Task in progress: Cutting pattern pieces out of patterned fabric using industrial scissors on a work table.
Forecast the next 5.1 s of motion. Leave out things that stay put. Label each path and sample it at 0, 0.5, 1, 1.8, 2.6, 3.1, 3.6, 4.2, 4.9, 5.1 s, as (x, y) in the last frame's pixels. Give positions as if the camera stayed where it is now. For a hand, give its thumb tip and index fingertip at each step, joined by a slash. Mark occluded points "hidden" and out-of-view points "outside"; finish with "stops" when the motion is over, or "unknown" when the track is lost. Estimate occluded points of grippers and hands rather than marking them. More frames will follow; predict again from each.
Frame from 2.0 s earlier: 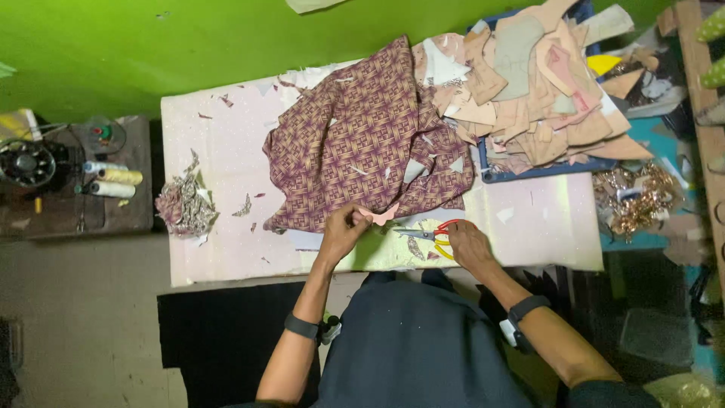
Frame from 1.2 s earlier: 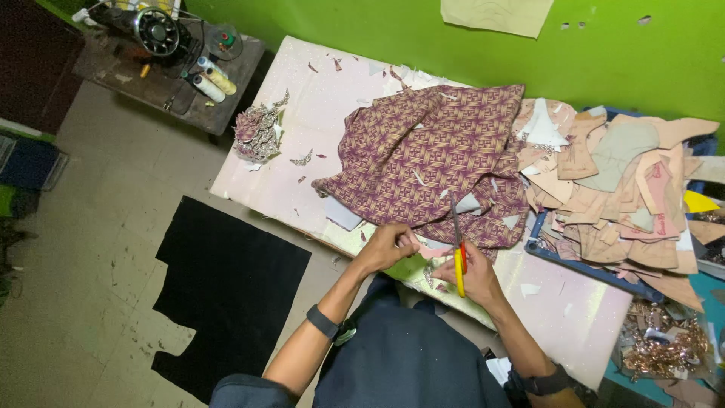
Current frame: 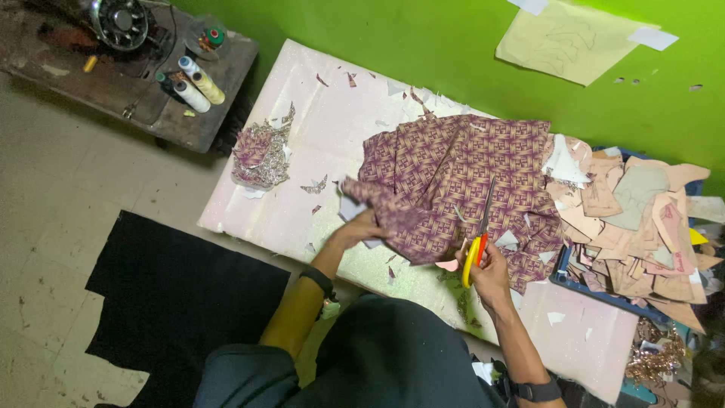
scissors with red and yellow handles: (480, 236) (496, 217) (484, 209) (488, 215) (492, 211) (489, 211) (487, 208) (504, 196) (494, 197) (503, 195)
purple and beige patterned fabric: (459, 190) (452, 180) (455, 185) (453, 186) (449, 182) (455, 182) (456, 188) (468, 189) (480, 186) (480, 185)
small pink pattern template: (449, 265) (459, 244) (448, 235) (452, 241) (455, 239) (454, 239) (450, 238) (458, 221) (453, 213) (455, 208)
left hand: (395, 232)/(392, 210) (410, 194)/(413, 190) (384, 166)/(401, 170) (388, 184)/(399, 188) (410, 204)/(416, 203) (415, 206)/(417, 202) (385, 213)/(387, 205) (440, 221)/(440, 211) (451, 222)/(452, 203) (451, 223)/(452, 201)
right hand: (462, 257)/(466, 244) (476, 240)/(482, 225) (467, 232)/(471, 217) (473, 238)/(477, 221) (474, 235)/(480, 222) (472, 236)/(479, 220) (469, 233)/(474, 218) (480, 217)/(489, 204) (468, 213)/(478, 207) (470, 213)/(477, 210)

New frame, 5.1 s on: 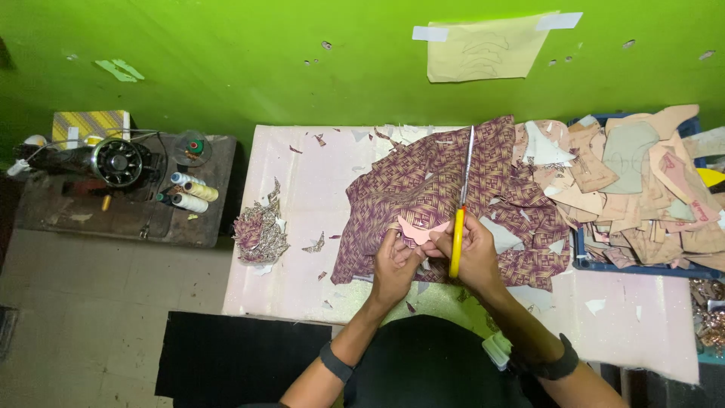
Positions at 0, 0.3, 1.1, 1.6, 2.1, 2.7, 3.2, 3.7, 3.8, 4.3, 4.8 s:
scissors with red and yellow handles: (461, 209) (453, 215) (441, 232) (502, 204) (500, 204) (497, 203) (494, 206) (486, 208) (485, 208) (489, 210) (489, 214)
small pink pattern template: (420, 233) (419, 236) (402, 214) (424, 217) (424, 225) (427, 227) (427, 235) stops
left hand: (421, 249)/(416, 228) (407, 247)/(402, 218) (398, 221)/(387, 200) (420, 226)/(425, 225) (399, 222)/(429, 210) (402, 227)/(416, 211) (421, 234)/(413, 205) (421, 238)/(415, 214) (421, 238)/(415, 213) (422, 237)/(421, 224) (426, 241)/(424, 231)
right hand: (436, 234)/(442, 229) (431, 236)/(437, 229) (426, 248)/(422, 252) (459, 219)/(473, 211) (444, 218)/(472, 211) (444, 221)/(469, 213) (443, 225)/(469, 219) (437, 229)/(463, 225) (437, 229)/(463, 225) (449, 229)/(467, 225) (452, 233)/(470, 227)

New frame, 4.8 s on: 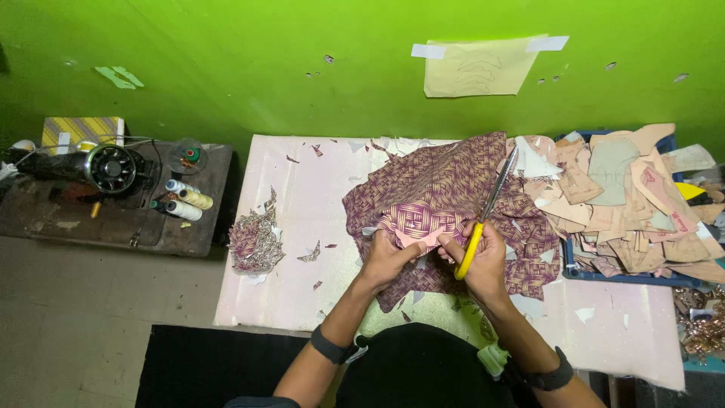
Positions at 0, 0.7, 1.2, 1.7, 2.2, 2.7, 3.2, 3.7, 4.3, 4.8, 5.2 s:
scissors with red and yellow handles: (481, 219) (470, 294) (457, 286) (453, 274) (455, 269) (454, 267) (464, 278) (465, 286) (464, 287) (475, 295) (494, 310)
purple and beige patterned fabric: (447, 205) (452, 208) (463, 213) (473, 217) (476, 216) (474, 213) (465, 211) stops
small pink pattern template: (421, 240) (411, 216) (428, 230) (435, 239) (435, 237) (434, 235) (424, 235) (423, 243) (420, 247) (418, 250) (424, 274)
left hand: (422, 246)/(420, 237) (421, 219)/(421, 205) (440, 232)/(442, 223) (447, 242)/(447, 239) (447, 240)/(445, 232) (446, 236)/(444, 223) (432, 239)/(432, 222) (430, 247)/(427, 225) (426, 253)/(420, 229) (416, 256)/(412, 231) (421, 279)/(421, 239)
right hand: (446, 237)/(464, 232) (474, 296)/(458, 316) (452, 288)/(443, 307) (450, 275)/(435, 288) (452, 273)/(437, 289) (456, 272)/(444, 296) (465, 284)/(465, 314) (467, 290)/(462, 316) (467, 290)/(458, 317) (479, 298)/(481, 330) (503, 317)/(513, 342)

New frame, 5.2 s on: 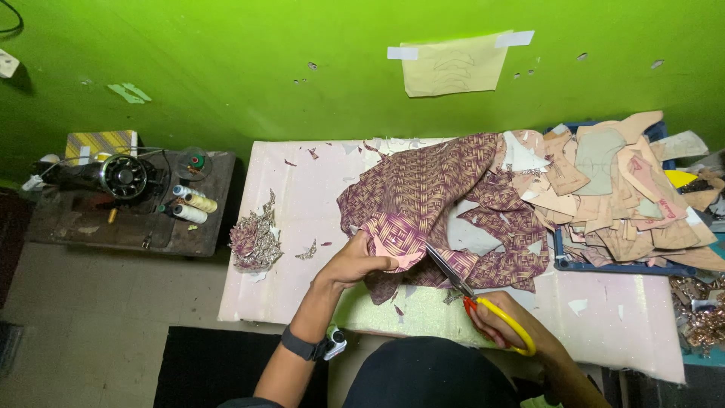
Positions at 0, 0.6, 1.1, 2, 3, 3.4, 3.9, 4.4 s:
scissors with red and yellow handles: (470, 295) (493, 275) (487, 256) (484, 254) stops
small pink pattern template: (399, 258) (412, 276) (411, 275) (418, 271) (433, 269) (441, 266) (449, 258) (455, 250)
left hand: (395, 262)/(397, 226) (412, 281)/(412, 246) (411, 280)/(406, 248) (419, 278)/(417, 244) (433, 277)/(434, 245) (439, 276)/(437, 244) (447, 268)/(440, 236) (459, 260)/(444, 225)
right hand: (477, 300)/(489, 326) (508, 279)/(513, 288) (511, 260)/(508, 260) (523, 256)/(505, 254) (519, 268)/(496, 255) (493, 272)/(491, 269) (485, 272)/(493, 269) (522, 258)/(487, 277)

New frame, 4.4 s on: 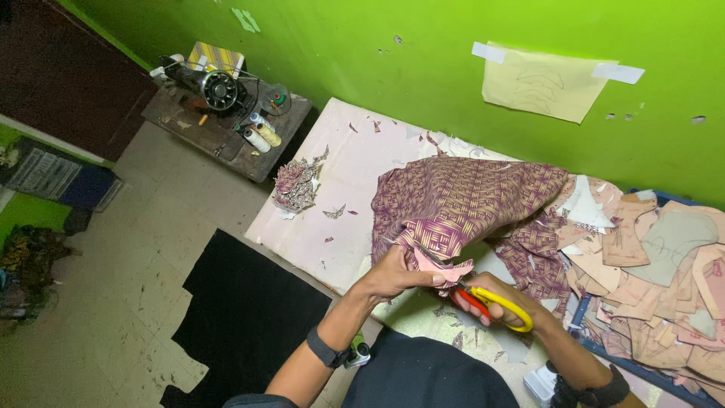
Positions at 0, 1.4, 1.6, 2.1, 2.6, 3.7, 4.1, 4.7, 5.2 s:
scissors with red and yellow handles: (467, 289) (462, 307) (469, 315) (516, 321) (500, 297) (309, 255) (293, 241) (320, 191) (344, 175)
small pink pattern template: (443, 271) (453, 293) (455, 308) (405, 309) (427, 306) (261, 270) (253, 254) (272, 206) (295, 190)
left hand: (440, 281)/(446, 242) (450, 304)/(453, 264) (452, 318)/(459, 269) (411, 319)/(411, 281) (426, 319)/(425, 280) (253, 278)/(253, 256) (245, 247)/(248, 240) (257, 200)/(256, 194) (281, 184)/(282, 176)
right hand: (503, 308)/(470, 311) (504, 330)/(453, 335) (498, 330)/(459, 340) (515, 346)/(501, 344) (452, 314)/(466, 315) (283, 267)/(288, 261) (270, 253)/(275, 249) (292, 206)/(300, 200) (313, 187)/(323, 183)

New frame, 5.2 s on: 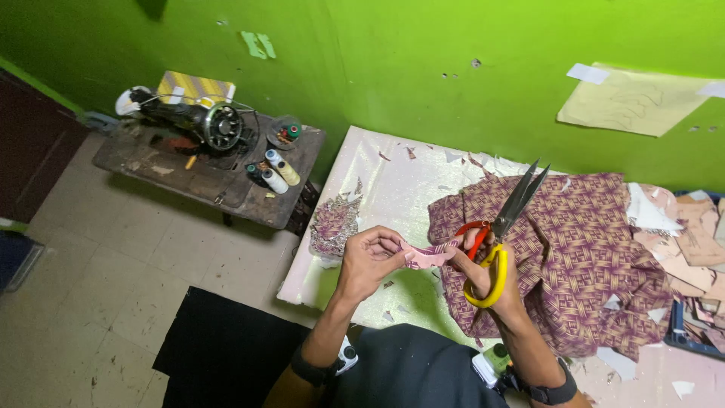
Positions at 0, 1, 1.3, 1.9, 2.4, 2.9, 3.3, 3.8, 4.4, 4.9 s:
scissors with red and yellow handles: (498, 237) (516, 235) (511, 234) (505, 238) (471, 246) (476, 239) (481, 235) stops
small pink pattern template: (427, 257) (433, 245) (436, 245) (434, 249) (435, 266) (436, 260) (436, 261) (437, 251) stops
left hand: (409, 252)/(404, 242) (421, 242)/(414, 232) (416, 240)/(414, 230) (419, 247)/(421, 229) (432, 268)/(438, 254) (439, 259)/(440, 251) (439, 255)/(438, 251) (437, 249)/(435, 246) (436, 241)/(434, 242) (436, 243)/(436, 236)
right hand: (451, 252)/(465, 246) (462, 249)/(476, 244) (471, 245)/(485, 241) (464, 246)/(480, 243) (450, 257)/(461, 250) (447, 254)/(467, 251) (449, 249)/(466, 248) (449, 248)/(467, 245) (447, 247)/(457, 242) (449, 248)/(464, 248)

